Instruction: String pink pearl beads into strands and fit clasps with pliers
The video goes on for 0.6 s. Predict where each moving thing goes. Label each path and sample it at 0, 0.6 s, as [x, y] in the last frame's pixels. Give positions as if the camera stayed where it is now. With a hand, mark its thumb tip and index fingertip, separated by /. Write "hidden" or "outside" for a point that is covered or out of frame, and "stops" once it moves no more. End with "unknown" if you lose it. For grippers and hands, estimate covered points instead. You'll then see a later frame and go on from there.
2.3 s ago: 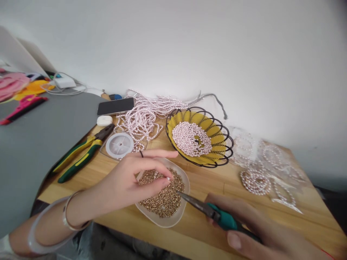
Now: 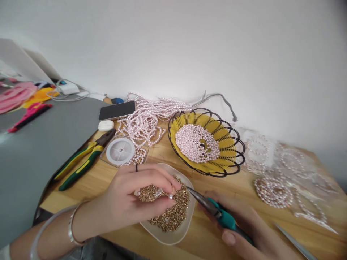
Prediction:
teal-handled needle-nose pliers: [219, 213] [209, 207]
short pink pearl bead strand: [162, 194] [158, 188]
left hand: [174, 200]/[179, 198] [164, 180]/[167, 187]
right hand: [216, 226]/[204, 197] [205, 219]/[198, 197]

